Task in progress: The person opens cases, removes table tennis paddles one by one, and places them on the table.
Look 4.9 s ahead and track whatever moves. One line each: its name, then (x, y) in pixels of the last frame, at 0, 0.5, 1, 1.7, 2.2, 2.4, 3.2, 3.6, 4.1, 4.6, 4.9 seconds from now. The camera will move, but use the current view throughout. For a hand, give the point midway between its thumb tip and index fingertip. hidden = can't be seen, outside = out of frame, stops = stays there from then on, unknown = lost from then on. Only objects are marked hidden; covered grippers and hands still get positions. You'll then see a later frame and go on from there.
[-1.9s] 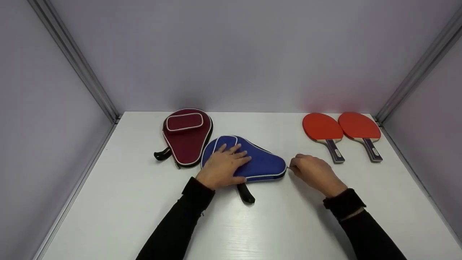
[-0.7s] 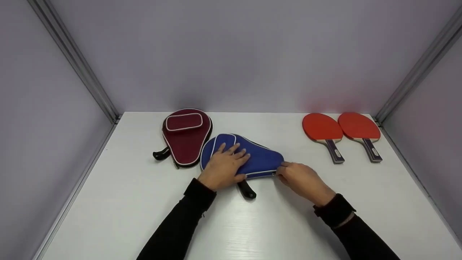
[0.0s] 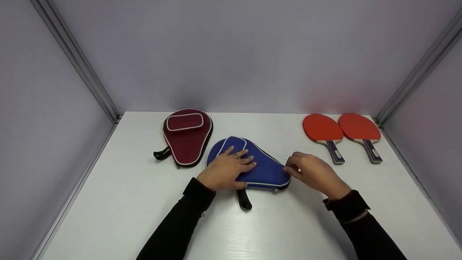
blue paddle case: (246, 165) (256, 174) (263, 184) (259, 177) (255, 173) (255, 173) (255, 171) (260, 160) (260, 158) (261, 156) (262, 155)
left hand: (252, 173) (256, 185) (259, 194) (252, 181) (247, 174) (252, 180) (269, 201) (259, 185) (259, 177) (262, 168) (264, 161)

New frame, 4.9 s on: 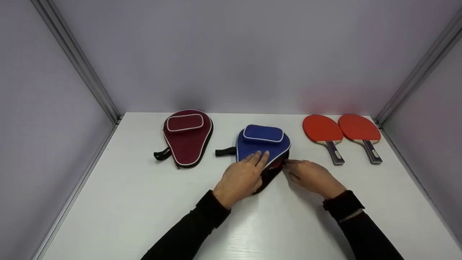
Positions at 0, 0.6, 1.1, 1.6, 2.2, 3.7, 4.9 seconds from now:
blue paddle case: (261, 155) (261, 150) (257, 150) (251, 147) (245, 148) (241, 150) (238, 152)
left hand: (264, 161) (254, 148) (238, 136) (228, 135) (218, 136) (228, 165) (237, 172)
right hand: (285, 170) (285, 171) (286, 171) (287, 172) (288, 173) (288, 167) (287, 155)

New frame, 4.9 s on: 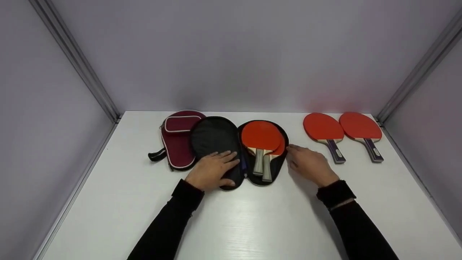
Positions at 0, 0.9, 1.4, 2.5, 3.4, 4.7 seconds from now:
red paddle with gray handle: (261, 142) (260, 141) (260, 141) (274, 130) (291, 128) (359, 146)
right hand: (288, 154) (256, 166) (255, 163) (282, 140) (310, 142) (383, 157)

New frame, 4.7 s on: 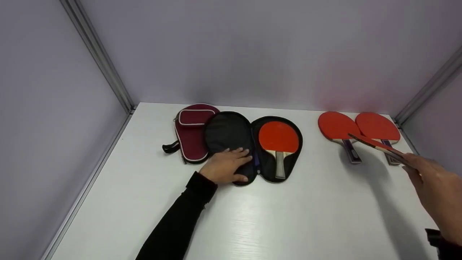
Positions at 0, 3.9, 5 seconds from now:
red paddle with gray handle: (380, 147) (406, 194) (410, 196)
right hand: (404, 160) (411, 203) (331, 160)

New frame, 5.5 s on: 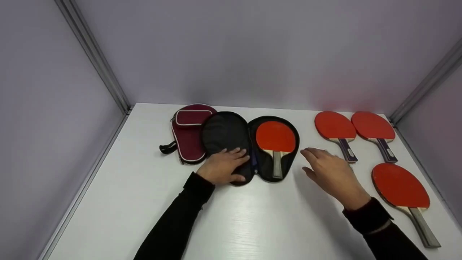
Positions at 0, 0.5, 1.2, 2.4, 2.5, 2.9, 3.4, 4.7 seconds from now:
red paddle with gray handle: (276, 142) (276, 142) (276, 142) (285, 137) (286, 138) (291, 136) (304, 140) (339, 169)
right hand: (304, 159) (285, 165) (272, 164) (297, 154) (299, 153) (307, 149) (321, 156) (358, 190)

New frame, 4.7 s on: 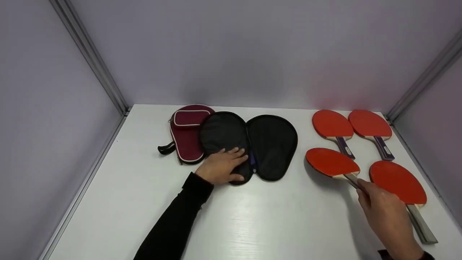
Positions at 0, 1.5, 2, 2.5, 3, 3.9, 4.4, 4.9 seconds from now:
blue paddle case: hidden (248, 146) (248, 146) (249, 146) (249, 146) (250, 148) (253, 149) (256, 154)
right hand: (356, 187) (354, 196) (313, 176) (291, 165) (287, 167) (287, 172) (288, 177) (284, 180)

